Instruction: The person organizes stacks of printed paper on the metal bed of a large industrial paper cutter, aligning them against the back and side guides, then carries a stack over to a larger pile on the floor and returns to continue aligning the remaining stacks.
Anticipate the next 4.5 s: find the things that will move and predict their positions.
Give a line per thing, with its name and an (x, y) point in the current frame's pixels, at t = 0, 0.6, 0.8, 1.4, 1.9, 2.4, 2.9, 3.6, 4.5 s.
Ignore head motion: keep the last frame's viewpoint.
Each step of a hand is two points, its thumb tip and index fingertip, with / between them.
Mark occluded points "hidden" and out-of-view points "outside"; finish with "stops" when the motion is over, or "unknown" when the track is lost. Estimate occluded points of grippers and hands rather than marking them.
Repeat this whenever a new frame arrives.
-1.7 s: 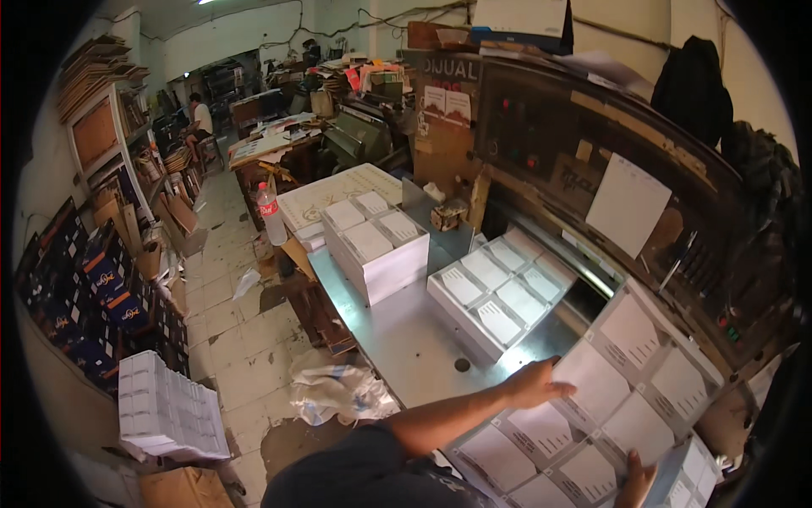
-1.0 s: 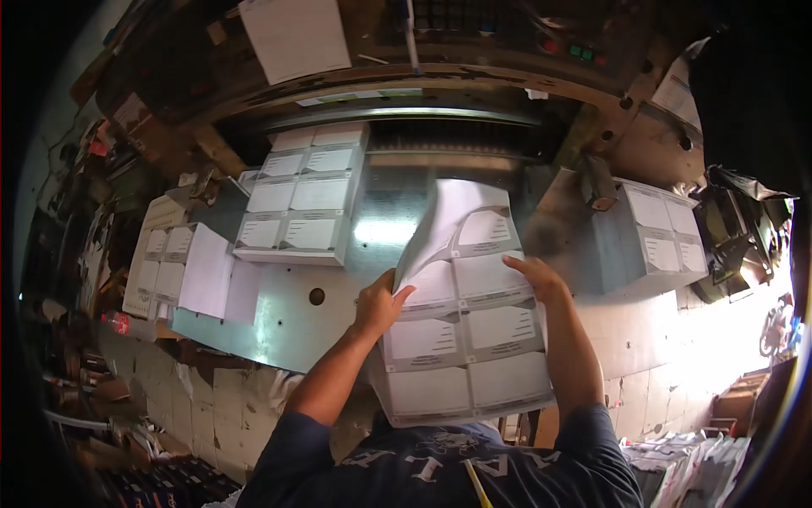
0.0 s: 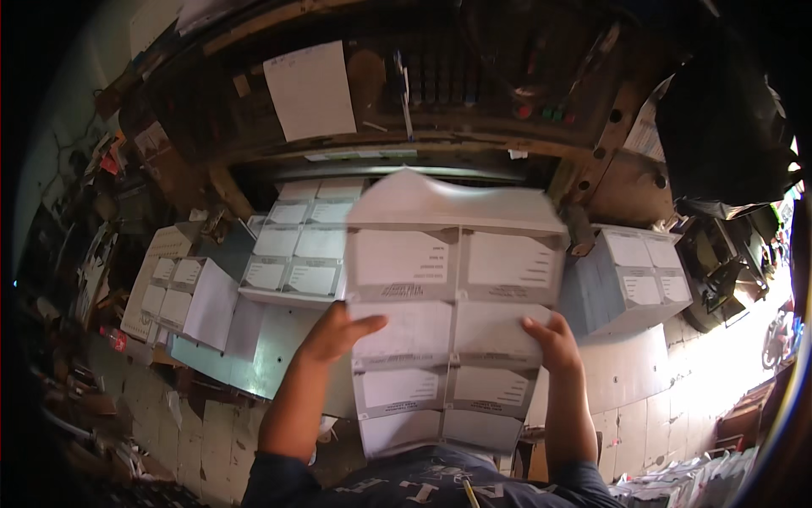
stack of printed sheets with eight panels: (453, 324) (464, 318) (468, 304) (468, 307) (464, 315) (469, 306) (463, 318) (457, 302) (465, 358)
left hand: (385, 321)/(387, 298) (376, 349)/(373, 324) (392, 325)/(382, 296) (386, 334)/(382, 301) (393, 348)/(386, 318) (397, 338)/(388, 309) (388, 346)/(379, 317) (377, 334)/(368, 306) (433, 326)/(419, 324)
right hand: (523, 322)/(518, 309) (538, 360)/(542, 337) (527, 341)/(536, 320) (520, 345)/(532, 321) (524, 357)/(537, 335) (528, 347)/(539, 329) (519, 357)/(529, 335) (508, 350)/(528, 317) (514, 387)/(506, 387)

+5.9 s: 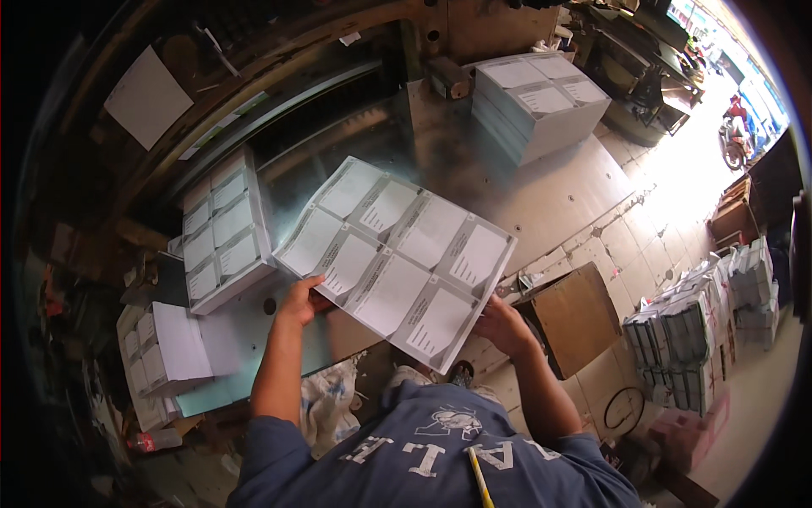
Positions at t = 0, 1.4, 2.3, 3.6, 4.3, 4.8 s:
stack of printed sheets with eight panels: (387, 251) (367, 277) (353, 275) (212, 230) (213, 224) (215, 221)
left hand: (322, 276)/(328, 274) (374, 374)/(379, 365) (328, 374)/(322, 352) (201, 308)/(199, 297) (197, 283)/(204, 278) (201, 291)/(210, 289)
right hand: (494, 297)/(478, 297) (473, 319)/(446, 325) (417, 219)/(412, 207) (251, 178)/(255, 177) (247, 164)/(251, 169) (241, 162)/(248, 165)

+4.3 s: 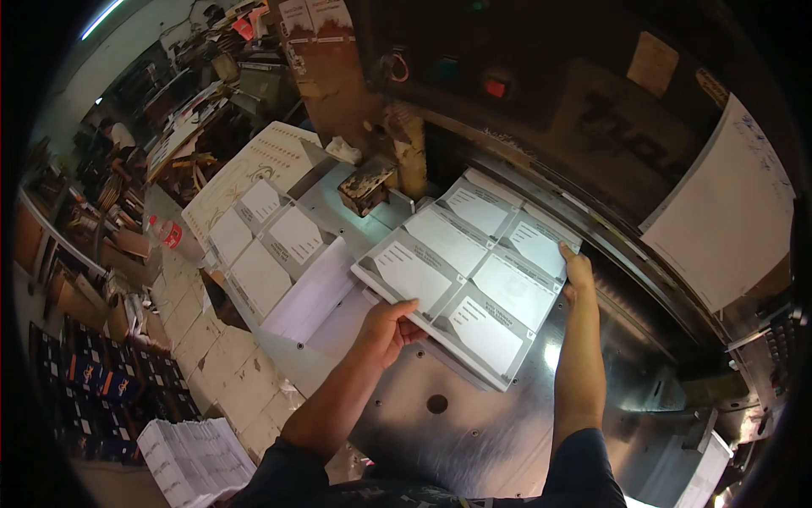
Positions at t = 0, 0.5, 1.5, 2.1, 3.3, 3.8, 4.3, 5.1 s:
stack of printed sheets with eight panels: (485, 254) (491, 258) (507, 252) (493, 258) (573, 431) (579, 422) (588, 421) (580, 414)
left hand: (413, 301)/(420, 297) (406, 313)/(410, 307) (450, 362)/(462, 352) (427, 298)/(418, 291) (509, 493)/(511, 482) (426, 350)/(427, 350) (450, 331)/(420, 325) (507, 371)/(498, 337)
right hand: (562, 241)/(556, 245) (564, 237)/(559, 240) (567, 232)/(558, 243) (571, 228)/(558, 232) (631, 423)/(634, 410) (634, 416)/(630, 408) stops

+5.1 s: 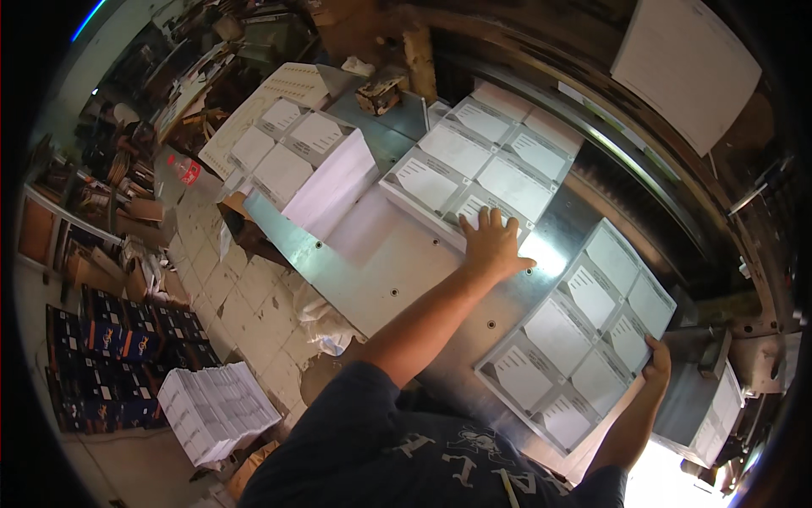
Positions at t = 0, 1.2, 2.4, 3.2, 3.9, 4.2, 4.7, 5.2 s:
stack of printed sheets with eight panels: (595, 333) (584, 334) (582, 339) (545, 357) (566, 360) (579, 295) (501, 212) (502, 171)
left hand: (523, 262)/(513, 227) (489, 269)/(503, 260) (494, 337)/(504, 312) (450, 407)/(456, 396) (484, 413)/(485, 397) (481, 378)/(480, 353) (428, 278)/(413, 248) (434, 213)/(427, 201)
right hand: (648, 336)/(643, 329) (642, 333)/(639, 326) (640, 340)/(642, 329) (607, 365)/(610, 355) (628, 361)/(628, 348) (650, 295)/(648, 279) (578, 200)/(577, 198) (585, 162)/(583, 163)

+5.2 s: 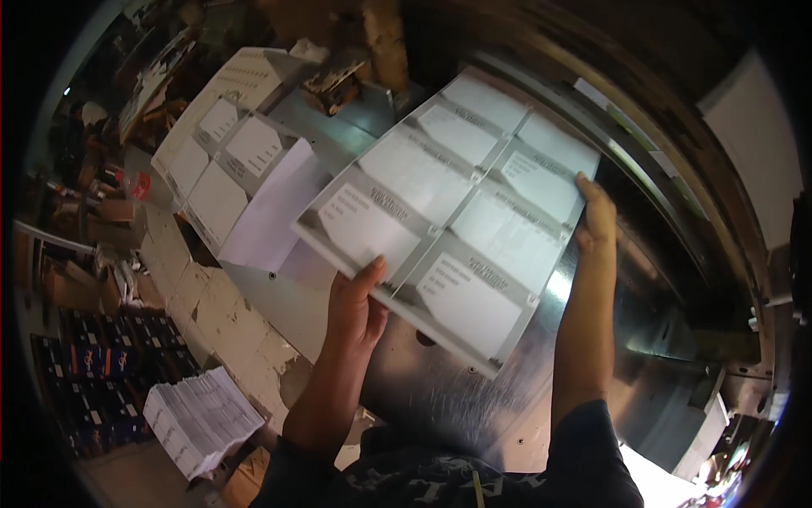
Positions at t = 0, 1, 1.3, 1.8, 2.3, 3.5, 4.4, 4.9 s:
stack of printed sheets with eight panels: (472, 190) (483, 161) (474, 156) (472, 154) (456, 156) (468, 161) stops
left hand: (380, 259)/(375, 235) (400, 225)/(361, 221) (373, 244)/(357, 220) (354, 243)/(358, 207) (346, 228)/(361, 202) (364, 205)/(367, 217) (509, 153)/(478, 122) (380, 196)/(365, 164)
right hand: (578, 174)/(574, 173) (573, 140)/(571, 142) (586, 155)/(583, 155) (597, 194)/(582, 175) (523, 257)/(530, 249) (465, 317)/(497, 312) (455, 325)/(485, 320) (488, 137)/(503, 106)

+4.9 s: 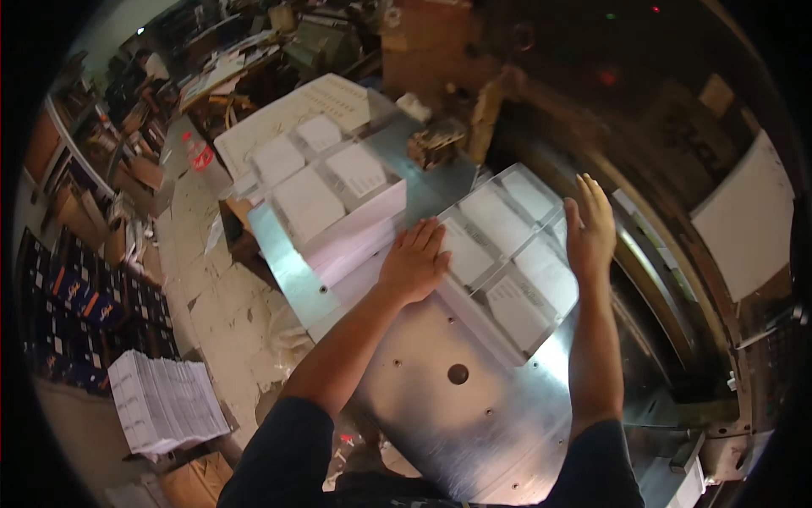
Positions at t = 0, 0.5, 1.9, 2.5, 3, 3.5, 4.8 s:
left hand: (452, 249)/(442, 220) (452, 253)/(443, 223) (388, 310)/(380, 286) (387, 317)/(383, 293) (391, 306)/(381, 278) (431, 295)/(425, 279) (414, 261)/(425, 258)
right hand: (551, 220)/(565, 199) (495, 290)/(522, 262) (570, 346)/(545, 344) (565, 362)/(546, 348) (549, 367)/(535, 350) (572, 322)/(559, 310) (527, 387)/(528, 372)

